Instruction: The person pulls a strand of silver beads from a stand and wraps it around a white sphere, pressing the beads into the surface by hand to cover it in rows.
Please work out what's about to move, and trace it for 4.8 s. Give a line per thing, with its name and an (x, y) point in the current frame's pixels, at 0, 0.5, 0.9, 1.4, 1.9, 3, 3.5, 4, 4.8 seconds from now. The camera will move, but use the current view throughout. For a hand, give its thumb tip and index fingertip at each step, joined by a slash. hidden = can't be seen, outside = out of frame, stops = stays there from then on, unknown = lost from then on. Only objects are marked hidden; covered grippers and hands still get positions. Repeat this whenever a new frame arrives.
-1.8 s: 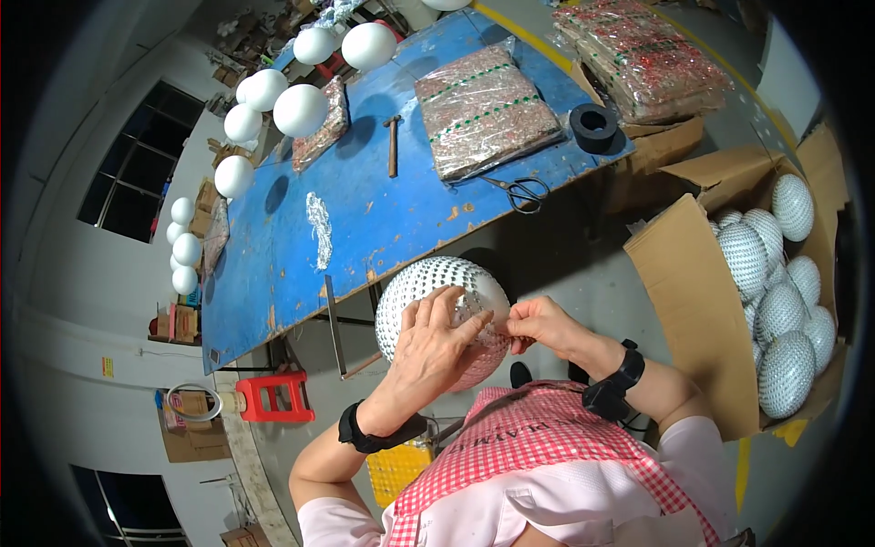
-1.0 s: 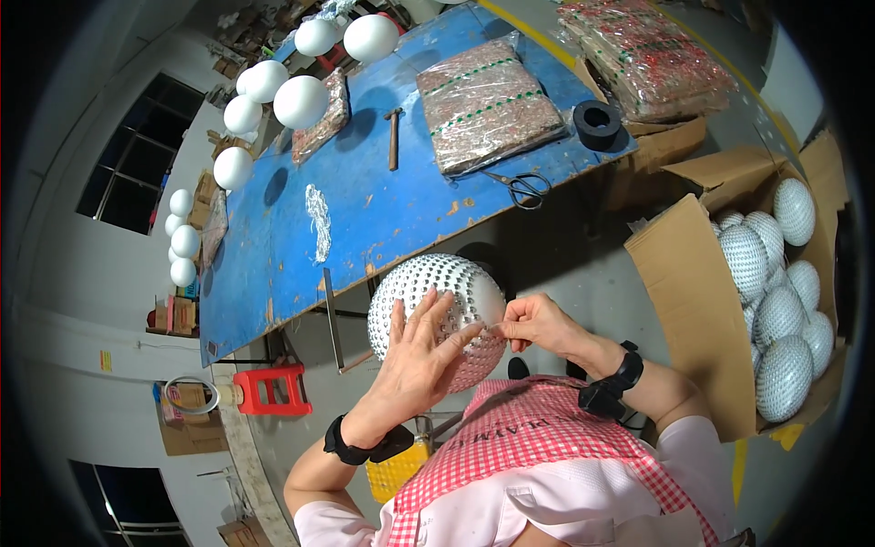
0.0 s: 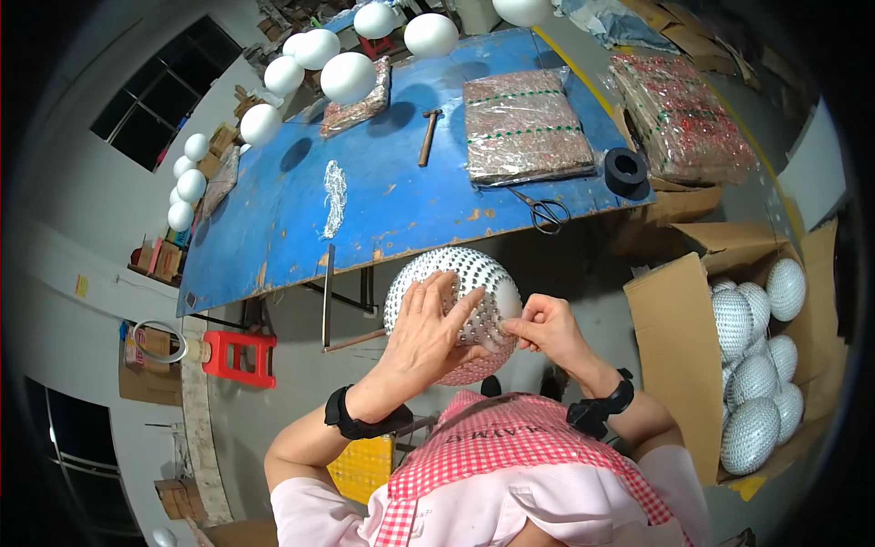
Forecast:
white sphere covered in silver beads: (453, 316) (446, 314) (441, 312) (440, 307) (441, 301) (451, 299) (455, 298) (457, 306) (460, 313)
strand of silver beads: (502, 327) (505, 320) (507, 315) (506, 309) (504, 299) (502, 281) (507, 282) (507, 286) (508, 290)
left hand: (479, 350)/(481, 291) (466, 330)/(471, 287) (476, 326)/(492, 299) (480, 325)/(489, 296) (474, 303)/(488, 280) (477, 301)/(470, 251) (492, 318)/(490, 268) (490, 314)/(485, 266) (488, 300)/(495, 269)
right hand: (504, 324)/(517, 329) (506, 317)/(517, 324) (505, 313)/(516, 320) (505, 306)/(514, 311) (510, 304)/(509, 296) (514, 291)/(507, 278) (514, 286)/(514, 281) (520, 299)/(512, 284) (516, 293)/(515, 290)

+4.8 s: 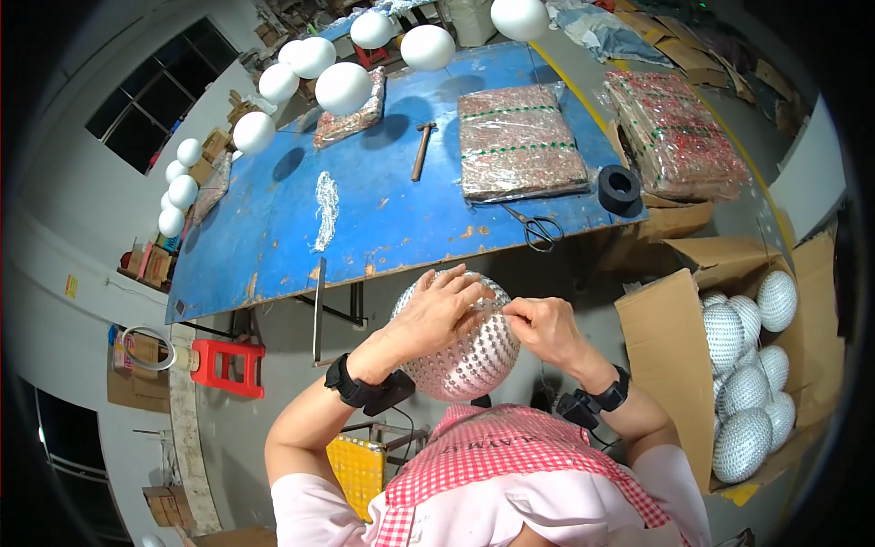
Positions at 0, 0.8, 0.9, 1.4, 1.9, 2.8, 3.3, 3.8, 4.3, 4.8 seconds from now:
strand of silver beads: (503, 312) (506, 327) (507, 330) (504, 334) (506, 334) (493, 331) (489, 328) (490, 320) (497, 321) (494, 313)
left hand: (484, 322)/(490, 291) (483, 358)/(486, 306) (485, 365)/(487, 308) (481, 370)/(479, 310) (481, 368)/(474, 305) (467, 370)/(472, 309) (455, 363)/(464, 311) (462, 342)/(451, 296) (470, 349)/(462, 291) (473, 328)/(488, 297)
right hand: (512, 316)/(510, 312) (515, 341)/(509, 331) (516, 343)/(511, 334) (515, 352)/(506, 333) (514, 344)/(513, 337) (506, 351)/(496, 329) (504, 350)/(493, 327) (503, 334)/(493, 315) (508, 335)/(504, 322) (504, 323)/(499, 311)

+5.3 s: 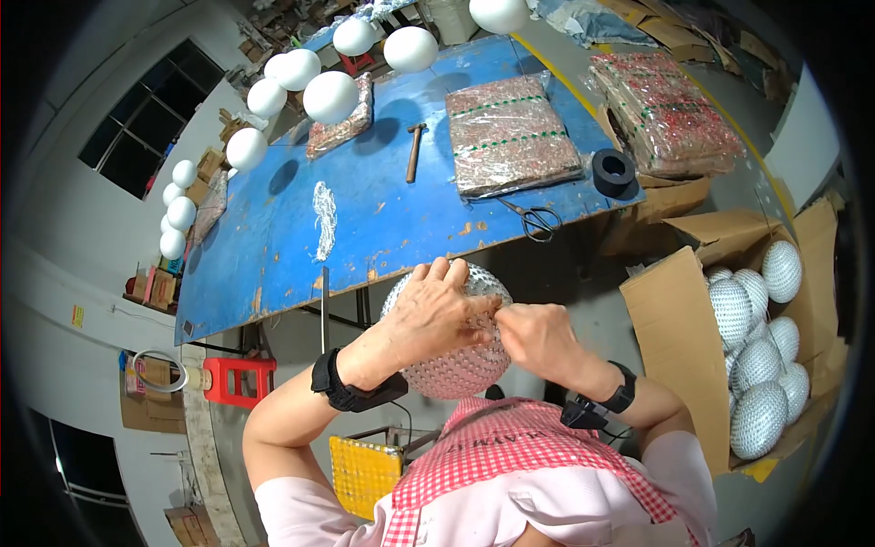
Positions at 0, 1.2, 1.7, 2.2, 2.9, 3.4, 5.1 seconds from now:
white sphere covered in silver beads: (447, 330) (450, 327) (456, 320) stops
strand of silver beads: (495, 317) (492, 307) (499, 301) (498, 299) (505, 298) (507, 303) (513, 305)
left hand: (483, 337)/(497, 301) (474, 297)/(485, 273) (474, 306)/(496, 280) (470, 299)/(495, 288) (482, 322)/(495, 285) (485, 322)/(502, 285) (493, 319)/(499, 291)
right hand: (506, 330)/(505, 322) (519, 320)/(497, 306) (515, 313)/(502, 300) (515, 309)/(507, 297) (517, 307)/(510, 294) (515, 309)/(508, 303) (508, 301)/(513, 307)

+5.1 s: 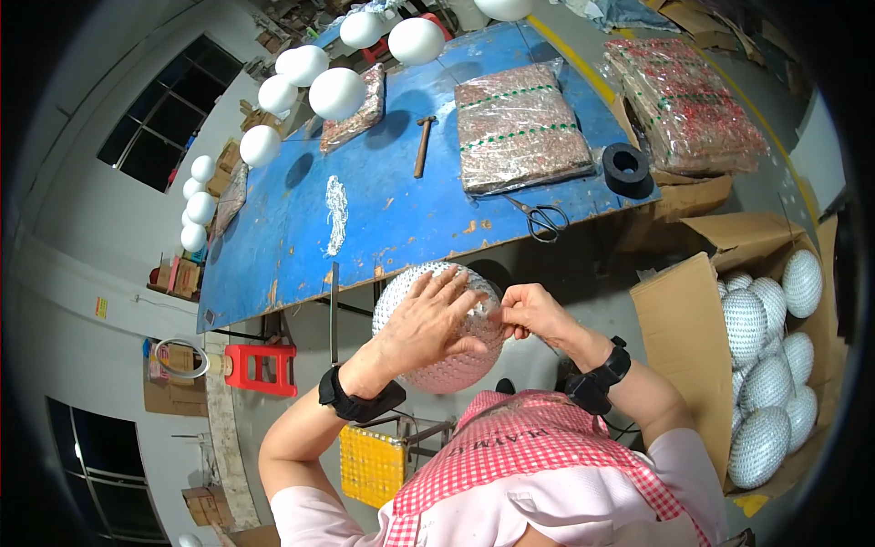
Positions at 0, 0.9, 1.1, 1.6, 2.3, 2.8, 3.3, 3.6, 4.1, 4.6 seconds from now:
white sphere covered in silver beads: (437, 327) (443, 333) (441, 336) (442, 337) (441, 345) (441, 342) (443, 344) (440, 344) (436, 345) (431, 346)
strand of silver beads: (499, 317) (502, 324) (501, 326) (500, 332) (501, 336) (501, 335) (498, 336) (496, 336) (493, 335) (489, 339)
left hand: (473, 333)/(480, 305) (478, 343)/(498, 317) (478, 345)/(495, 318) (476, 353)/(491, 325) (475, 362)/(492, 326) (479, 369)/(492, 327) (475, 373)/(490, 343) (466, 376)/(483, 340) (465, 382)/(478, 344) (463, 374)/(479, 340)
right hand: (494, 312)/(500, 319) (497, 321)/(506, 325) (494, 328)/(507, 334) (501, 329)/(508, 331) (503, 340)/(509, 331) (503, 339)/(511, 330) (500, 337)/(515, 328) (502, 340)/(513, 328) (498, 335)/(509, 326) (495, 338)/(504, 330)

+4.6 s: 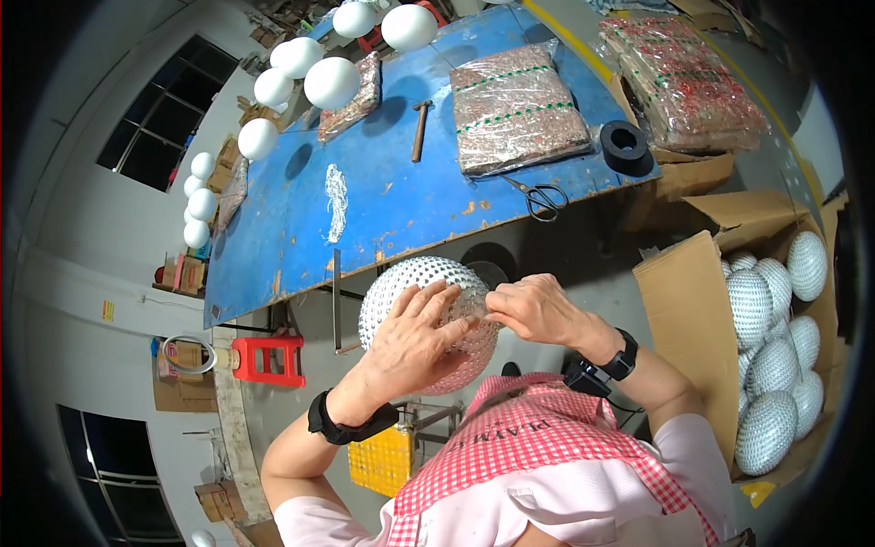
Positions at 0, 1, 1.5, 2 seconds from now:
strand of silver beads: (487, 317) (487, 303) (477, 310) (519, 307)
left hand: (461, 354)/(476, 318) (458, 341)/(471, 301) (477, 323)/(478, 307) (471, 312)/(474, 305)
right hand: (493, 316)/(502, 308) (488, 309)/(492, 302) (487, 312)/(485, 305) (522, 217)/(529, 209)

